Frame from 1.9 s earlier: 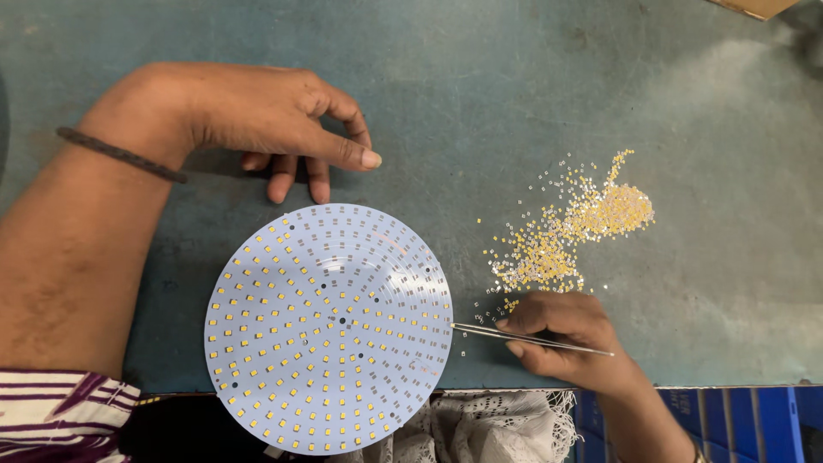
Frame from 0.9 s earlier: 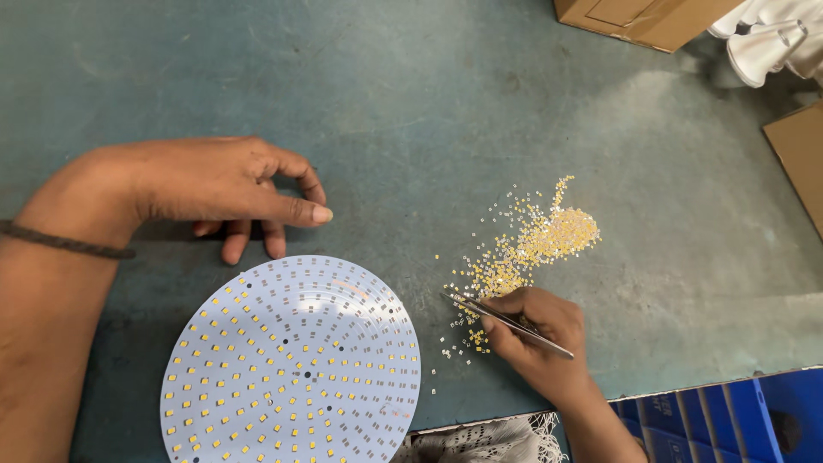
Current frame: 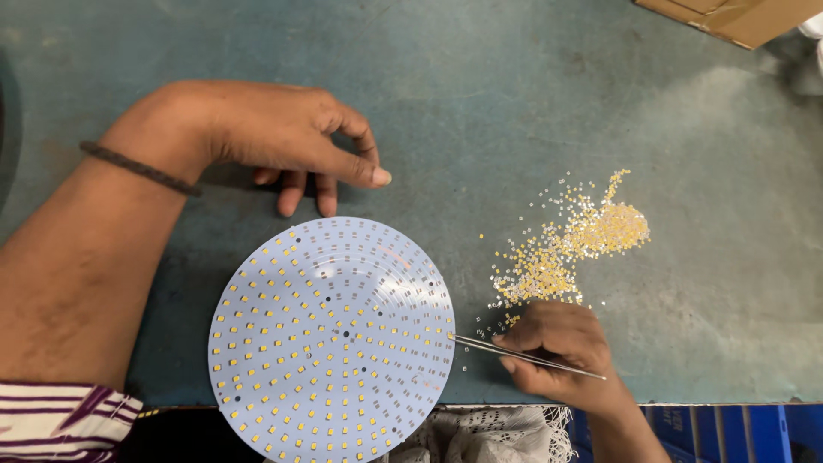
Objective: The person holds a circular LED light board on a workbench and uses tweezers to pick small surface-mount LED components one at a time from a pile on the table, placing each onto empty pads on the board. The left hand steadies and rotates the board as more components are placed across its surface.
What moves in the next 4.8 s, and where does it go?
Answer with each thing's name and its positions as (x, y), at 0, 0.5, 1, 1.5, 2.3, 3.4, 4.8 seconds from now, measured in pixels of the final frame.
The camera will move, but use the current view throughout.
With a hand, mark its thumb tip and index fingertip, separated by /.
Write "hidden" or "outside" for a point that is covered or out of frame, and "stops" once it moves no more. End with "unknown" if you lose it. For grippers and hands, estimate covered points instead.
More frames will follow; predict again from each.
metal tweezers: (529, 358) (532, 368) (563, 344) (560, 339) (515, 374) (557, 370) (549, 392)
right hand: (500, 356)/(513, 348) (504, 366)/(516, 360) (535, 335)/(547, 331) (534, 328)/(547, 325) (488, 369)/(502, 362) (527, 362)/(543, 357) (519, 382)/(536, 380)

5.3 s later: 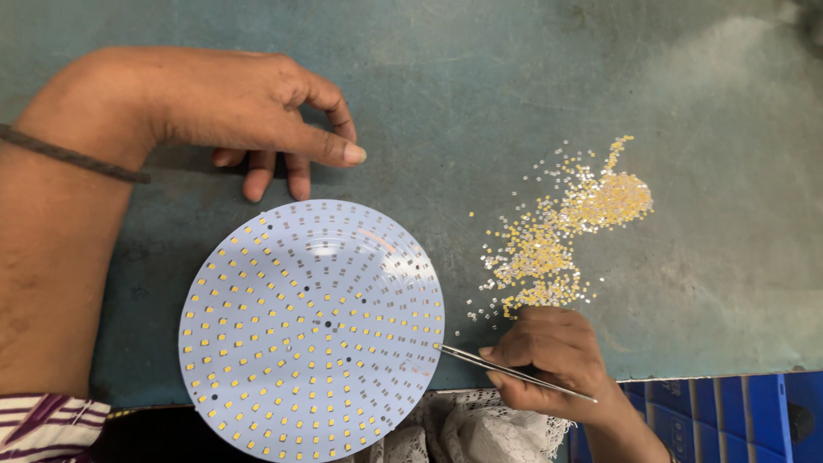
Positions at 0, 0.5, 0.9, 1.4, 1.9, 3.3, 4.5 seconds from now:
metal tweezers: (517, 374) (585, 337) (585, 342) (561, 359) (506, 373) (485, 367) (523, 327)
left hand: (360, 165)/(337, 152) (348, 167)/(317, 154) (352, 168)/(320, 155) (357, 164)/(341, 155) (362, 164)/(339, 156) (369, 166)/(344, 158) (365, 168)/(336, 152)
right hand: (490, 371)/(501, 358) (554, 321)/(566, 317) (553, 324)/(565, 322) (527, 342)/(545, 342) (475, 371)/(496, 363) (456, 366)/(467, 352) (497, 319)/(511, 308)

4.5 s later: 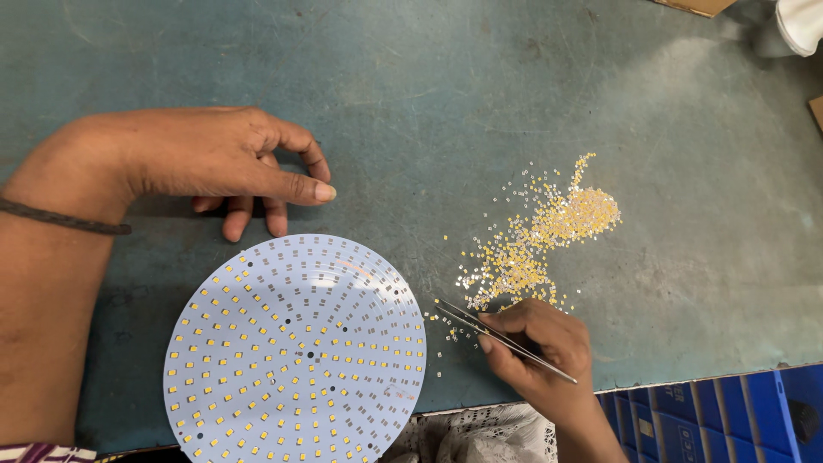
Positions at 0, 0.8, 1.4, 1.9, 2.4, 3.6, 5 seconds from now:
metal tweezers: (507, 342) (479, 384) (508, 351) (511, 352) (508, 352) (493, 396) (536, 365)
right hand: (481, 336)/(494, 324) (456, 387)/(468, 373) (479, 351)/(491, 335) (483, 348)/(497, 338) (482, 349)/(496, 338) (464, 400)/(473, 382) (503, 353)/(521, 354)

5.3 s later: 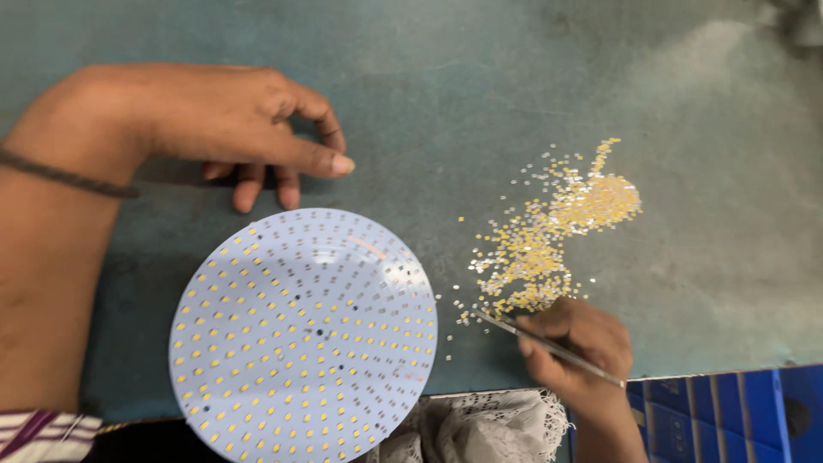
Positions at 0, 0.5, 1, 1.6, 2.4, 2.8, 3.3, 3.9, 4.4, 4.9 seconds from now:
metal tweezers: (550, 349) (553, 345) (526, 385) (524, 376) (546, 357) (540, 356) (543, 357) (542, 360) (506, 343) (506, 341)
right hand: (518, 334)/(534, 329) (525, 336)/(539, 327) (493, 380)/(512, 373) (489, 366)/(509, 363) (512, 339)/(528, 336) (509, 343)/(525, 337) (510, 340)/(527, 338) (510, 347)/(531, 345) (478, 342)/(495, 329) (478, 340)/(493, 322)

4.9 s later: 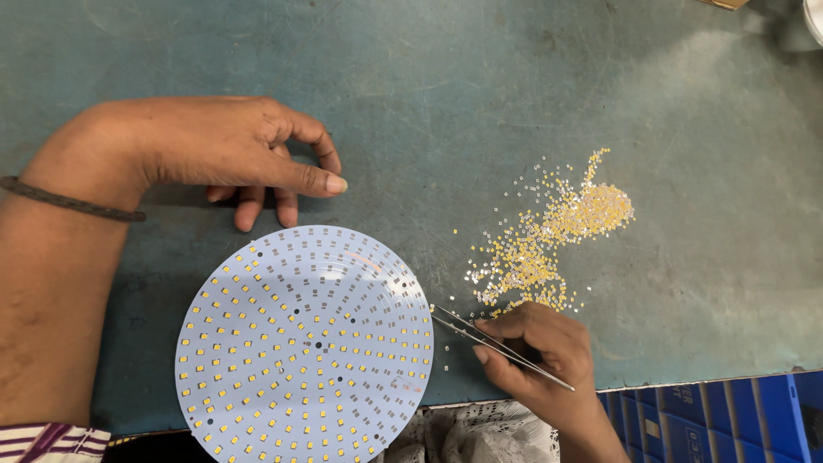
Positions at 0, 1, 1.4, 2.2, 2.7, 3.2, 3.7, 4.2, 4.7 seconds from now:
metal tweezers: (504, 350) (478, 393) (467, 397) (533, 351) (525, 378) (480, 401) (467, 392) (473, 394) (535, 403)
right hand: (476, 349)/(491, 331) (445, 384)/(463, 373) (432, 389)/(452, 382) (509, 335)/(520, 328) (493, 357)/(508, 352) (449, 388)/(470, 385) (437, 382)/(453, 377) (442, 385)/(459, 380) (510, 391)/(522, 382)

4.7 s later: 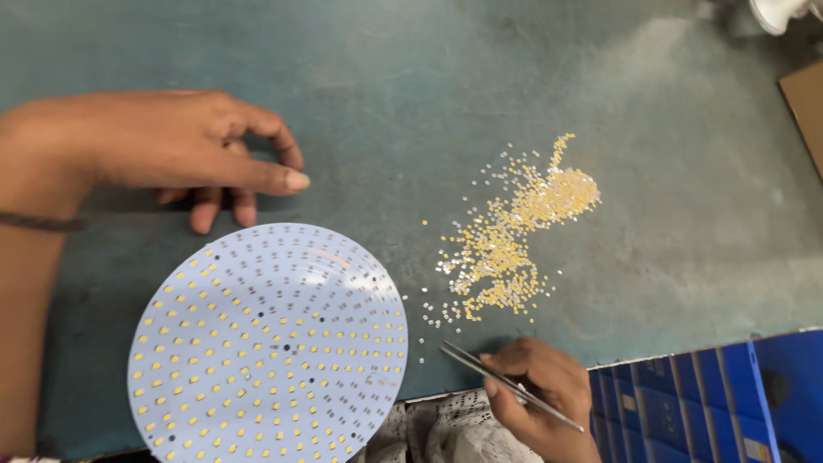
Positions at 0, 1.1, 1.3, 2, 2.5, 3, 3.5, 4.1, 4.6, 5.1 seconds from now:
metal tweezers: (513, 387) (463, 393) (465, 391) (558, 360) (520, 390) (510, 385) (523, 379) (516, 388) (474, 431) (528, 391)
right hand: (488, 378)/(500, 368) (434, 386)/(451, 377) (433, 386)/(450, 374) (532, 327)/(543, 324) (494, 373)/(511, 370) (483, 373)/(505, 372) (493, 362)/(511, 362) (487, 368)/(503, 367) (447, 418)/(465, 408) (501, 373)/(515, 370)

